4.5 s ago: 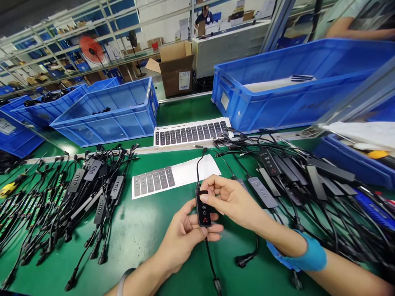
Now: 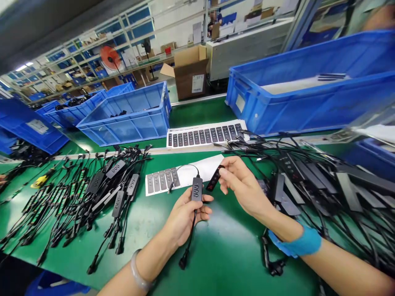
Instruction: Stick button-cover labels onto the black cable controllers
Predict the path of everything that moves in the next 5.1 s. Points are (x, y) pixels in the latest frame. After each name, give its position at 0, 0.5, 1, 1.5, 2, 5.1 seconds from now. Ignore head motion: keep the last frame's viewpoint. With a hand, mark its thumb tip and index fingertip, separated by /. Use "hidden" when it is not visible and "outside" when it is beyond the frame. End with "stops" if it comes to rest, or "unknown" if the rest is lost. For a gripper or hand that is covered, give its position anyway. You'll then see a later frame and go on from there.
black cable controller: (197, 191) (206, 198) (206, 198) (207, 199) (207, 199) hidden
black button-cover label: (214, 178) (209, 197) (209, 198) (208, 198) (208, 199) hidden
black button-cover label: (175, 177) (175, 177) (175, 177) (175, 177) (175, 177) (201, 176)
left hand: (207, 203)/(204, 192) (219, 216)/(213, 190) (219, 215)/(212, 188) (219, 214)/(212, 189) (219, 211)/(212, 187) (130, 164)/(130, 159)
right hand: (219, 169)/(221, 168) (205, 188)/(207, 183) (206, 190)/(206, 184) (205, 189)/(206, 185) (205, 190)/(206, 185) (213, 175)/(216, 171)

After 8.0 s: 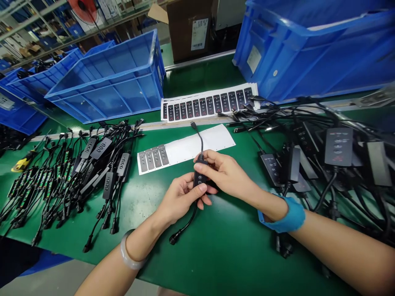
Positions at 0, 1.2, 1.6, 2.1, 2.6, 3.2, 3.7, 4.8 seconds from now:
black cable controller: hidden hidden hidden (89, 120) (195, 172) (199, 178) stops
black button-cover label: (164, 155) (164, 155) (183, 152) (204, 147) (200, 165) (201, 177) stops
left hand: (212, 186)/(211, 184) (158, 181)/(161, 157) (109, 163)/(109, 147) (99, 131)/(101, 124) (205, 192)/(195, 163) (212, 198)/(201, 167) (211, 196)/(201, 166) (214, 191)/(202, 167)
right hand: (195, 166)/(196, 166) (167, 149)/(166, 149) (188, 143)/(190, 148) (221, 137)/(219, 139) (204, 150)/(206, 149) (196, 163)/(198, 163) (198, 163)/(198, 162) (200, 164)/(198, 162)

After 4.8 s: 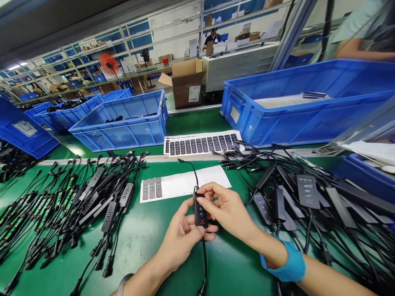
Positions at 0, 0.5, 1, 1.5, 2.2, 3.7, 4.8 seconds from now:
black button-cover label: (159, 187) (159, 187) (159, 187) (159, 187) (158, 184) (196, 204) (195, 205)
left hand: (212, 225)/(202, 201) (217, 232)/(214, 218) (206, 211)/(210, 216) (198, 218)/(191, 191) unknown
right hand: (199, 198)/(198, 196) (192, 217)/(191, 193) (195, 205)/(188, 187) (253, 167)/(251, 162) (162, 177)/(165, 182) (193, 195)/(196, 190) (193, 196)/(196, 191)

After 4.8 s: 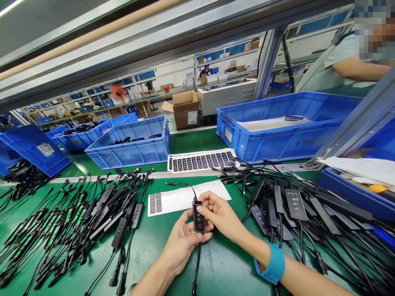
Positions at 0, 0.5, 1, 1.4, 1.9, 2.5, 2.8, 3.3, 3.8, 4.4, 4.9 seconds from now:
black cable controller: (136, 215) (136, 215) (136, 215) (136, 215) (136, 215) (136, 215) (136, 215) (136, 215) (136, 215) (136, 215) (148, 210)
black button-cover label: (159, 202) (159, 202) (159, 202) (159, 202) (159, 202) (159, 202) (159, 202) (159, 202) (159, 202) (149, 200) (173, 197)
left hand: (209, 235)/(200, 211) (209, 235)/(201, 211) (208, 231)/(201, 211) (209, 233)/(201, 210) (210, 234)/(202, 211) (214, 236)/(213, 226) (210, 233)/(208, 219) (202, 228)/(202, 240) (209, 232)/(196, 205) (195, 219)/(195, 201) (148, 214)/(146, 200)
right hand: (196, 206)/(199, 203) (196, 206)/(199, 204) (196, 208)/(199, 204) (196, 208)/(199, 204) (196, 209)/(200, 199) (194, 217)/(193, 208) (199, 199)/(192, 198) (197, 205)/(194, 190) (217, 182)/(211, 178) (151, 195)/(153, 201) unknown

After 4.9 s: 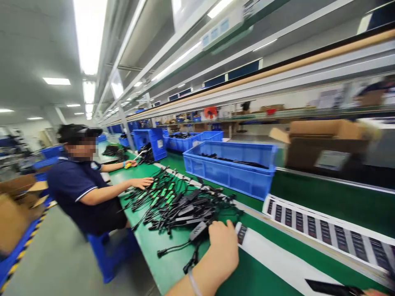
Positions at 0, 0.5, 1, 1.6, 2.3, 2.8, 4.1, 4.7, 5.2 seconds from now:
black cable controller: (235, 235) (267, 245) outside outside outside outside outside outside outside
black button-cover label: (283, 248) (328, 275) outside outside outside outside outside outside outside
left hand: (229, 237)/(228, 221) (292, 268)/(276, 248) outside/(329, 295) outside outside outside/(325, 295) outside outside outside

